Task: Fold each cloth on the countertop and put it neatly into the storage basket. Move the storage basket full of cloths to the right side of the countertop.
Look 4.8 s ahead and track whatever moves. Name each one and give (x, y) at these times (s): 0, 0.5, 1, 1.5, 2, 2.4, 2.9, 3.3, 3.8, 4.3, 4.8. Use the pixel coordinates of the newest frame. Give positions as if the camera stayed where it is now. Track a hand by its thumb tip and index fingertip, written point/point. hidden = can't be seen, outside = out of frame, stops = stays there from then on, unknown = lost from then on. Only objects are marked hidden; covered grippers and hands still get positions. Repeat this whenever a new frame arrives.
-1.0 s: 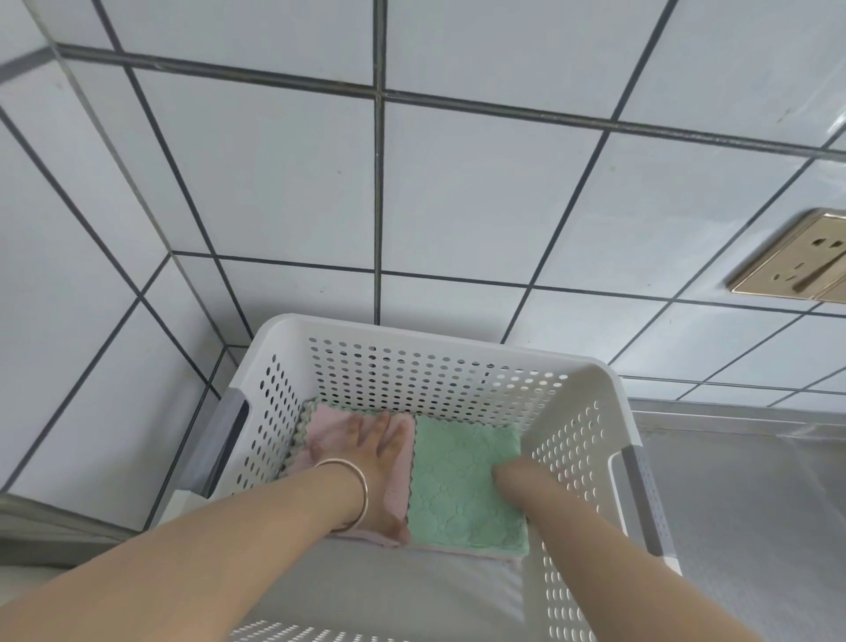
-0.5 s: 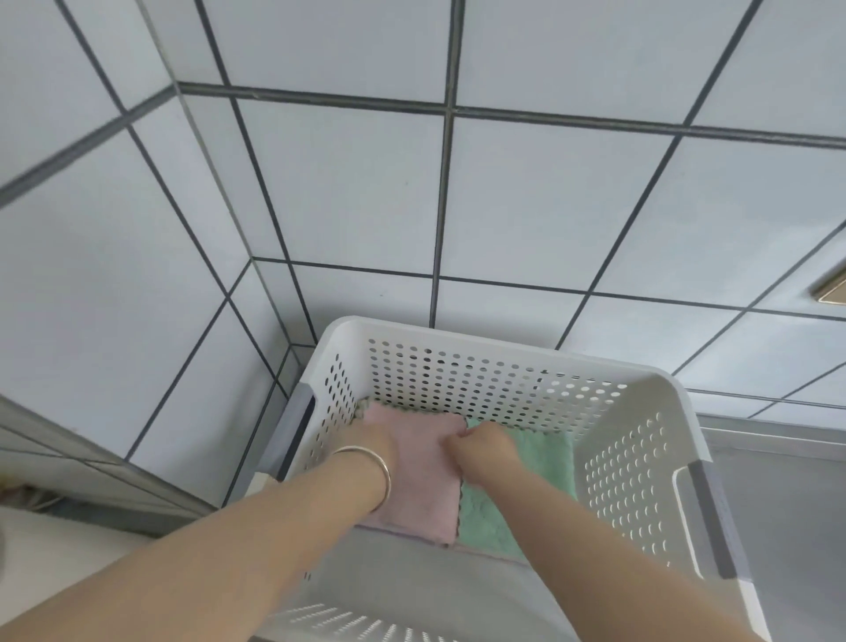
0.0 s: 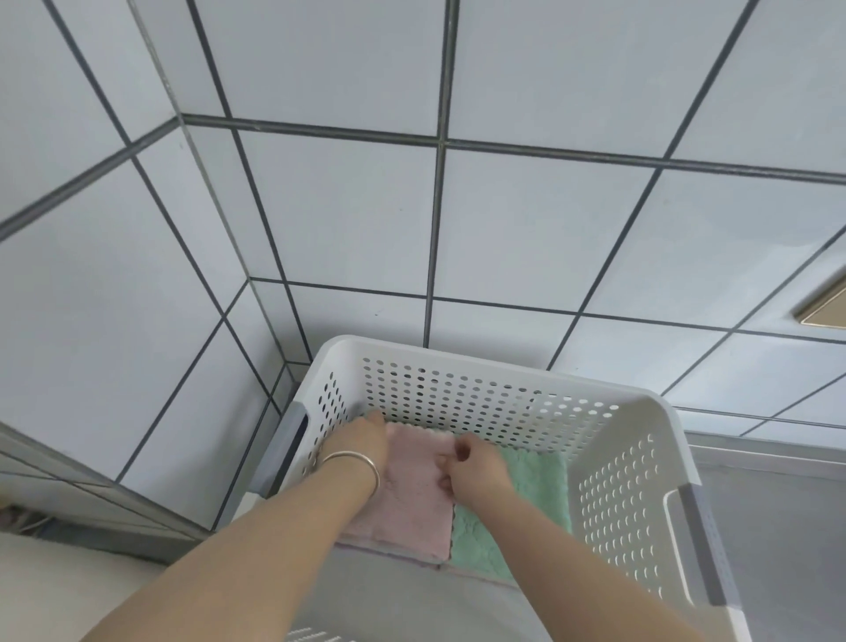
white perforated storage basket: (463, 516) (463, 516) (463, 516) (461, 523) (482, 550) outside outside hidden hidden hidden hidden
folded pink cloth: (403, 488) (401, 483) (396, 491) (396, 491) (414, 505) (562, 612) outside hidden hidden hidden hidden
left hand: (360, 438)/(371, 420) (379, 474)/(389, 435) (390, 446)/(404, 413) (320, 463)/(291, 409) (294, 448)/(302, 461) (431, 523)/(460, 499) outside unknown
right hand: (445, 457)/(448, 457) (410, 497)/(415, 431) (429, 461)/(420, 426) (670, 520)/(685, 457) (745, 552)/(766, 573) outside unknown

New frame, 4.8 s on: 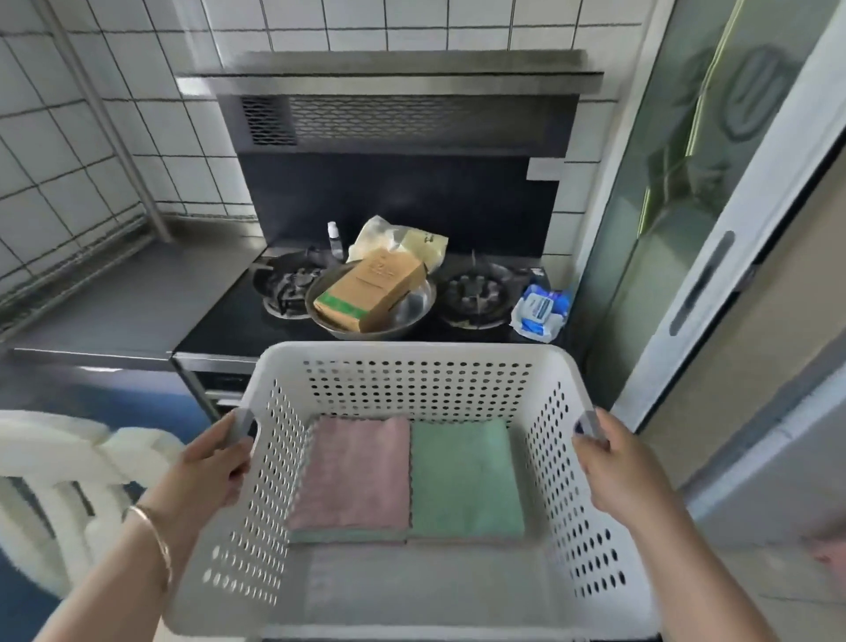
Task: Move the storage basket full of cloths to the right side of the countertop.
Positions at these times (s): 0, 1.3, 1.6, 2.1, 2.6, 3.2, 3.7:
white perforated storage basket: (412, 487) (97, 270) (94, 282) (114, 285) (105, 260) (102, 250) (101, 247)
folded pink cloth: (354, 471) (48, 270) (54, 286) (78, 289) (77, 270) (71, 258) (71, 257)
left hand: (247, 447)/(259, 431) outside outside outside (1, 271)/(11, 265) (3, 258)/(8, 260) (7, 255)/outside
right hand: (576, 432)/(575, 426) (155, 191)/(155, 196) (131, 208)/(131, 211) (141, 217)/(148, 219) (111, 244)/(125, 254) (99, 221)/(124, 237) (98, 218)/(122, 234)

